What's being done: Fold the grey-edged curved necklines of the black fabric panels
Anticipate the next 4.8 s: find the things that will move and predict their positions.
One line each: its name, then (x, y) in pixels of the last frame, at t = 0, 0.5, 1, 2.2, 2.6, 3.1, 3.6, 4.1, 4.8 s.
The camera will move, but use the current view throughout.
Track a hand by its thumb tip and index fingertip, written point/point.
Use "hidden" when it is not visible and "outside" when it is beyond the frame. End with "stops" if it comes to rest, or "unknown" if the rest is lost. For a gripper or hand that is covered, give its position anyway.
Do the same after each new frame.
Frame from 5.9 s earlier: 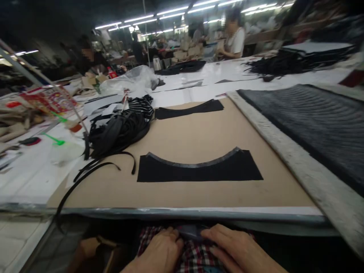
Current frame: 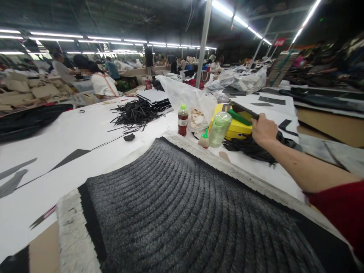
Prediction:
smartphone in black case: (246, 111) (192, 230) hidden hidden hidden hidden hidden hidden hidden

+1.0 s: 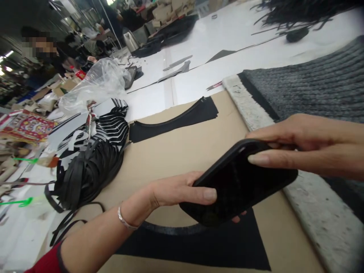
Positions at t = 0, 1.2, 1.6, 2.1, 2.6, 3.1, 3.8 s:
smartphone in black case: (239, 182) outside outside outside outside outside outside
left hand: (230, 191)/(251, 200) outside outside outside outside outside outside

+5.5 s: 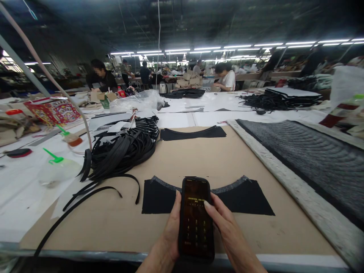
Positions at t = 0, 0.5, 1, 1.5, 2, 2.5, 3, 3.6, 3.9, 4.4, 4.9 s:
left hand: (182, 192)/(210, 206) (179, 191)/(210, 204) (178, 191)/(208, 201) (179, 191)/(207, 199) (180, 191)/(212, 206) (181, 191)/(211, 206) (181, 191)/(212, 206) (181, 191)/(211, 205) stops
right hand: (206, 201)/(202, 192) (191, 214)/(207, 189) (189, 221)/(207, 189) (190, 226)/(207, 189) (203, 214)/(205, 193) (204, 224)/(206, 194) (210, 221)/(207, 194) (213, 217)/(208, 195) (206, 225)/(207, 197) (203, 239)/(211, 197) (206, 237)/(212, 197)

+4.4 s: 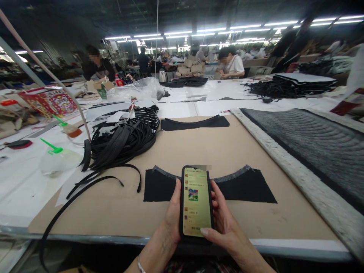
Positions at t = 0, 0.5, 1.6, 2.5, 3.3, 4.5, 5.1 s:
right hand: (205, 226)/(213, 185) (208, 224)/(214, 186) (205, 199)/(207, 184) (199, 201)/(207, 181) (201, 192)/(201, 183) (206, 190)/(202, 183) (208, 191)/(203, 183)

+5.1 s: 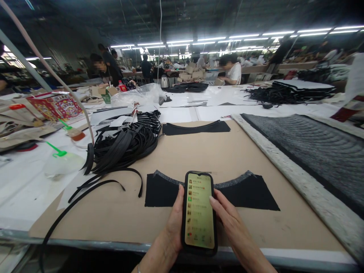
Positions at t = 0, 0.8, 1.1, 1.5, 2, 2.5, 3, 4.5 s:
left hand: (184, 187)/(210, 195) (184, 187)/(211, 196) (185, 186)/(211, 195) (185, 186)/(215, 201) (184, 187)/(210, 195) (184, 186)/(213, 197) (184, 185)/(215, 199) (185, 186)/(216, 201)
right hand: (210, 197)/(205, 188) (209, 197)/(204, 188) (212, 193)/(206, 188) (205, 205)/(204, 189) (209, 194)/(203, 188) (206, 201)/(203, 188) (208, 204)/(206, 188) (209, 201)/(207, 187)

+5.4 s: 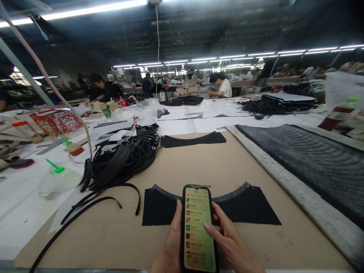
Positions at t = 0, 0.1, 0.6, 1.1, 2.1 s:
left hand: (182, 201)/(213, 216) (182, 202)/(214, 217) (181, 201)/(212, 215) (182, 202)/(210, 213) (180, 202)/(208, 211)
right hand: (204, 218)/(204, 203) (205, 218)/(204, 202) (205, 219)/(202, 203) (209, 211)/(204, 201) (207, 212)/(206, 197)

